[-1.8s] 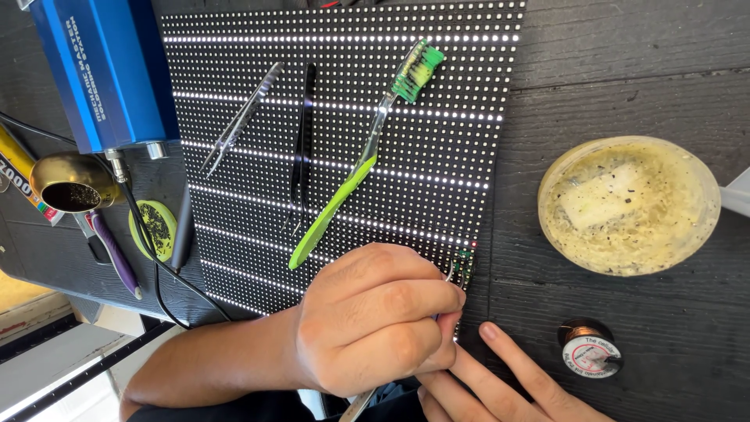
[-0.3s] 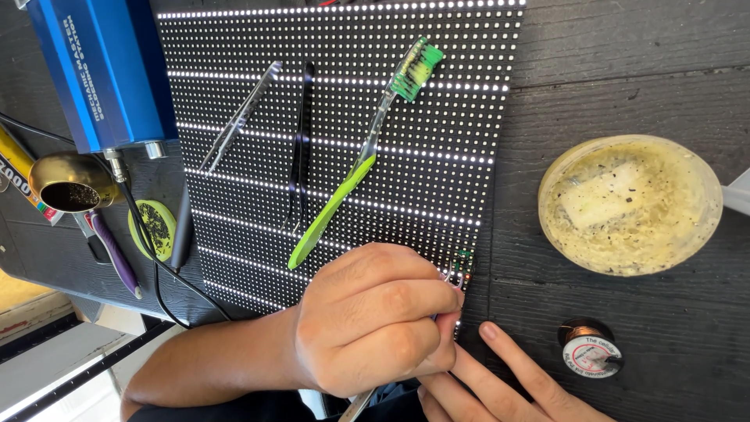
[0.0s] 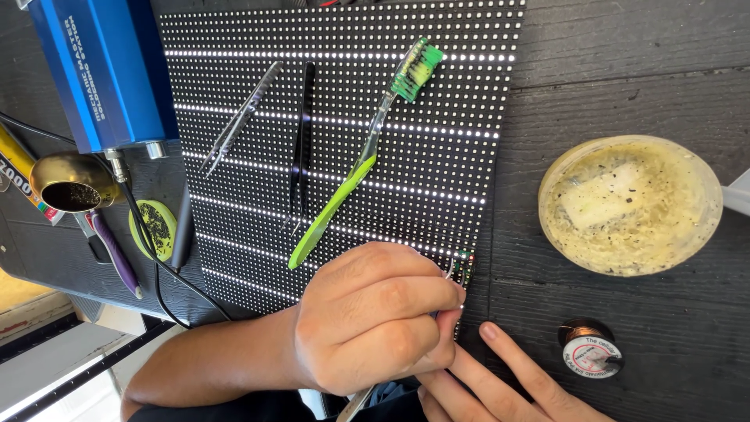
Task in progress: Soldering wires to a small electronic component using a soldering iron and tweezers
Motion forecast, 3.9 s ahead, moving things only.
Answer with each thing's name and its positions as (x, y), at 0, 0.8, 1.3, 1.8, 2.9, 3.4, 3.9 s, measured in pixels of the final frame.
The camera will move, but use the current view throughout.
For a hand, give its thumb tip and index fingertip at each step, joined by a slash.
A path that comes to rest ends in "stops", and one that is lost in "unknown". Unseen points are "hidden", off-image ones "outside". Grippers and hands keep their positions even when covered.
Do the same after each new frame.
left hand: (456, 312)/(426, 332) (451, 296)/(411, 334) (452, 301)/(420, 335) (452, 302)/(419, 335) (451, 297)/(417, 335) (448, 305)/(417, 334) (463, 320)/(434, 335)

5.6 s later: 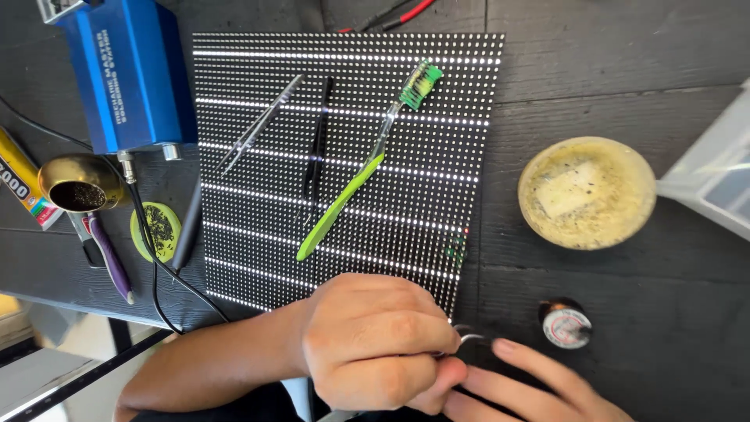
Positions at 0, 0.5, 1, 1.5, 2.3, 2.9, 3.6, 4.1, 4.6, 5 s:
silver curved-tip tweezers: (346, 414) (420, 376) (337, 373) (238, 278) (326, 264) (315, 278) stops
small copper wire spool: (565, 325) (565, 325) (565, 325) (565, 325) (565, 325) (519, 354) (448, 375) (439, 352) (451, 347) (449, 351)
left hand: (461, 368)/(431, 365) outside outside outside (276, 342)/(264, 344) outside/(350, 413) outside outside (311, 412)/(309, 413) (316, 413)/(314, 417)
right hand: outside/(437, 401) outside outside outside outside outside outside outside/(342, 412) (381, 407)/(363, 383) (372, 407)/(360, 396)

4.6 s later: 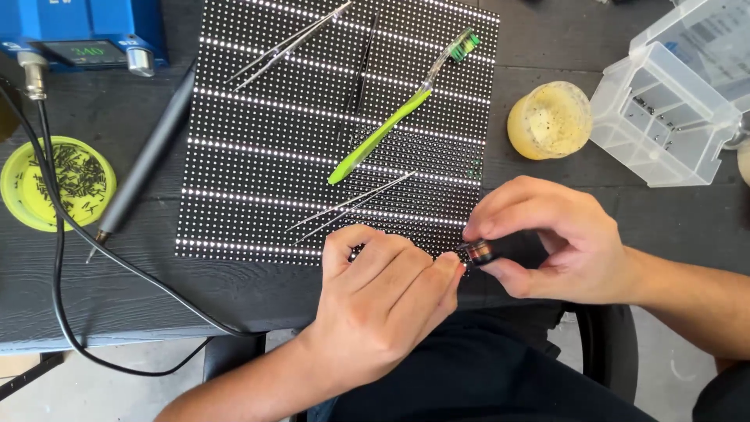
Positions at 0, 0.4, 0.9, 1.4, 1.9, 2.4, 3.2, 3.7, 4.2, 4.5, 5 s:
small copper wire spool: (476, 253) (476, 257) (477, 259) (471, 262) (475, 258) (470, 258) (474, 272) (462, 269) (472, 273) (475, 261) (463, 271)
left hand: (454, 260)/(447, 266) (457, 262)/(446, 275) (450, 256)/(431, 293) (447, 260)/(432, 298) (448, 258)/(428, 299) (445, 263)/(433, 296) (452, 276)/(431, 306) (446, 277)/(426, 312) (458, 302)/(431, 322) (449, 309)/(429, 325) (402, 276)/(396, 282)
right hand: (486, 265)/(484, 232) (480, 266)/(482, 245) (485, 267)/(490, 258) (477, 263)/(474, 267) (485, 263)/(494, 254) (481, 259)/(476, 255) (477, 298)/(489, 271) (470, 284)/(467, 273) (483, 284)/(480, 275) (487, 269)/(478, 255) (473, 262)/(461, 261)

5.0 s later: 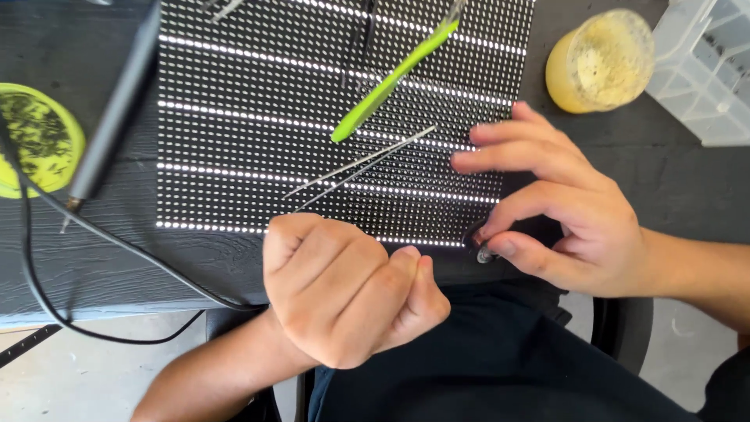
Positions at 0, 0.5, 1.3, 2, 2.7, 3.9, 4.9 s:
left hand: (417, 261)/(409, 264) (431, 232)/(421, 243) (440, 234)/(427, 240) (447, 280)/(402, 307) unknown
right hand: (502, 239)/(485, 235) (485, 229)/(474, 224) (475, 250)/(489, 222) (527, 270)/(534, 242) outside/(706, 307) unknown

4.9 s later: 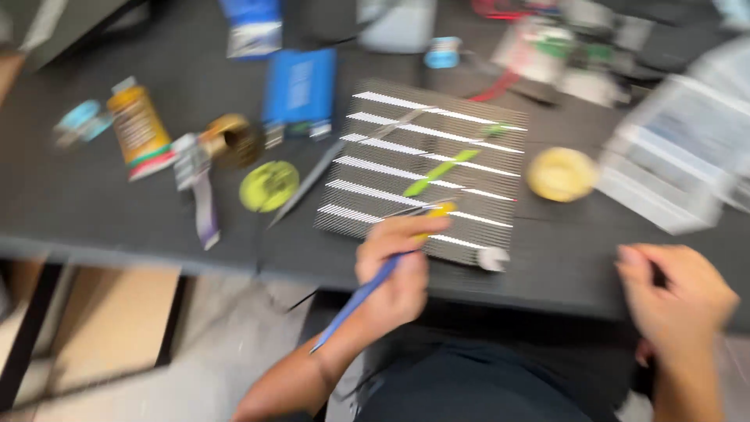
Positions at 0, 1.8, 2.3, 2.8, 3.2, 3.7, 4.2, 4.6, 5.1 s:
blue and yellow soldering iron: (401, 249) (392, 278) (385, 271) (365, 249) (438, 241) (458, 238) (432, 269) (411, 301) (422, 262)
light blue solder spool: (84, 118) (84, 118) (24, 111) (90, 85) (532, 235) (556, 223) (272, 56) (168, 90) (161, 99)
left hand: (415, 254)/(418, 246) (407, 275)/(409, 259) (387, 272)/(397, 242) (380, 248)/(383, 240) (464, 257)/(460, 237) (478, 247)/(477, 241) (439, 267)/(452, 264) (432, 268)/(432, 270) (435, 255)/(443, 255)
right hand: (630, 250)/(630, 252) (102, 120)/(124, 104) (46, 111)/(24, 107) (158, 100)/(90, 101) (516, 245)/(527, 218) (537, 226)/(562, 203) (289, 70)/(268, 37) (181, 97)/(162, 78) (222, 9)/(211, 14)

